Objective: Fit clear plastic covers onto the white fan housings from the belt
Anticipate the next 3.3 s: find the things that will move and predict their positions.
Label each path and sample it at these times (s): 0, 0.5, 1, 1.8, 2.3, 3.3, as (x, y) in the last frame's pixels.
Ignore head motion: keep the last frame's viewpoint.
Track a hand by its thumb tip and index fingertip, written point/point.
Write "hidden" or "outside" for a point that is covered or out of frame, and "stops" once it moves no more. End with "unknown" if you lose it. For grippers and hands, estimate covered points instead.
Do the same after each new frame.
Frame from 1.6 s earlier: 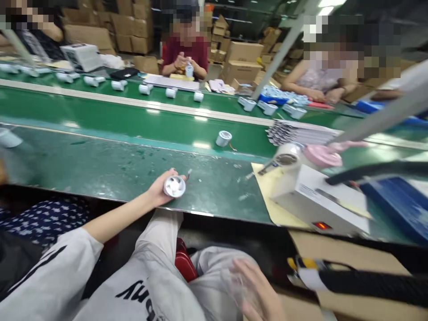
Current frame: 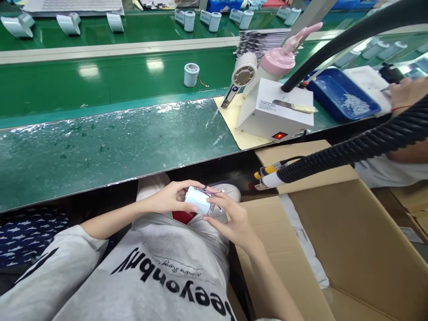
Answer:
white fan housing: (198, 200) (200, 208) (202, 211) (204, 215) (201, 208) (204, 218)
clear plastic cover: (216, 208) (218, 211) (213, 213) (210, 218) (206, 209) (207, 219)
left hand: (199, 213)/(206, 189) (195, 229)/(214, 195) (195, 231)/(216, 198) (194, 236)/(217, 202) (198, 225)/(210, 195) (193, 234)/(215, 197)
right hand: (204, 215)/(204, 200) (207, 222)/(210, 202) (215, 217)/(213, 202) (220, 199)/(206, 209) (215, 205)/(208, 200) (207, 235)/(209, 208)

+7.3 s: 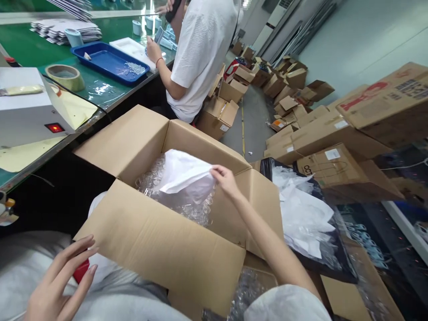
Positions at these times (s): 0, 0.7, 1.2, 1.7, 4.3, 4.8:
white packing sheet: (186, 176) (391, 234) (317, 224) hidden hidden (238, 172)
left hand: (89, 269)/(97, 253) (130, 266)/(146, 246) (143, 261)/(151, 251) (141, 261)/(148, 252) (184, 210)/(174, 204) (188, 210)/(183, 210)
right hand: (206, 171)/(206, 173) (407, 260)/(408, 241) (279, 227)/(281, 225) unknown

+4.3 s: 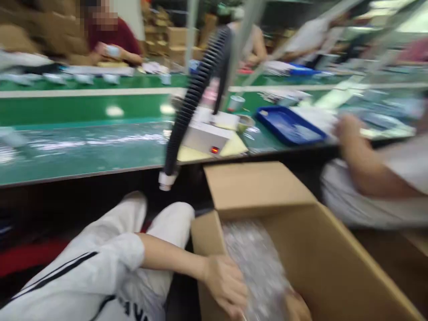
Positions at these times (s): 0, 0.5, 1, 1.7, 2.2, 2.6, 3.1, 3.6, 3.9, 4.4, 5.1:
thin white liner sheet: hidden hidden hidden hidden hidden hidden hidden (287, 281) (288, 284) (289, 291) (286, 288)
left hand: (242, 320)/(235, 289) outside/(245, 320) (242, 294)/(244, 288) (256, 297)/(253, 286) (291, 281)/(320, 274) (277, 277)/(277, 273) (285, 279)/(288, 264) (279, 262)/(280, 266) (283, 281)/(287, 269) (280, 268)/(286, 275) (274, 276)/(274, 273)

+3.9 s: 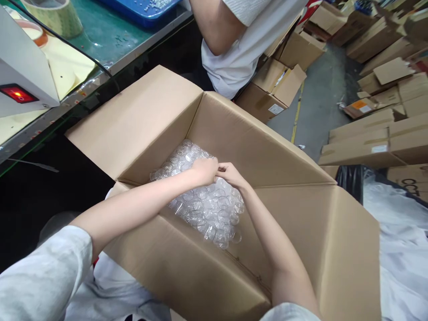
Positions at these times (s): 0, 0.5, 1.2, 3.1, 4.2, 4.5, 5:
left hand: (215, 179)/(214, 168) (208, 174)/(215, 173) (209, 182)/(209, 178) (208, 172)/(215, 169) (204, 177)/(210, 174) (205, 177)/(210, 172) (215, 175)/(214, 171)
right hand: (207, 170)/(211, 173) (221, 177)/(222, 178) (219, 174)/(221, 177) unknown

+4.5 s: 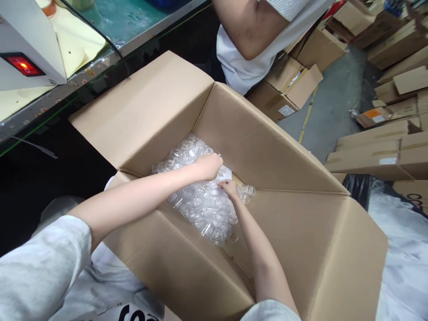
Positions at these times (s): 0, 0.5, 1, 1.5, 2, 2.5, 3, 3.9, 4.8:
left hand: (210, 172)/(215, 168) (220, 170)/(219, 167) (215, 172)/(220, 171) (218, 168)/(219, 165) (214, 172)/(220, 168) (221, 165)/(221, 167) (222, 164)/(225, 155) (220, 167)/(224, 161) (221, 175)/(221, 172)
right hand: (214, 175)/(216, 180) (229, 171)/(230, 172) (229, 174)/(231, 178) (227, 168)/(228, 172) (221, 178)/(225, 183) (233, 160)/(229, 164) (227, 158)/(229, 160) (245, 186)/(247, 188) (243, 184)/(244, 186)

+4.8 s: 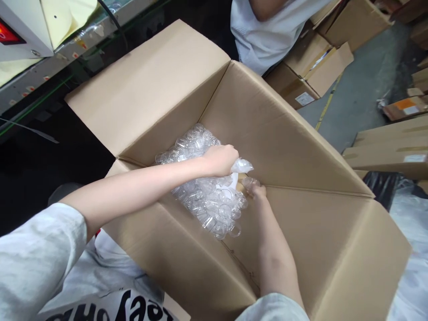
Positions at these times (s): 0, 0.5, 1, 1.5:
thin white liner sheet: (234, 173) (232, 177) (231, 164) (231, 155)
left hand: (226, 168)/(226, 165) (220, 169)/(227, 162) (228, 155)/(225, 154) (227, 146)/(224, 145)
right hand: (248, 178)/(249, 180) (243, 168)/(243, 172) (239, 170)/(239, 174) (236, 181)/(236, 184)

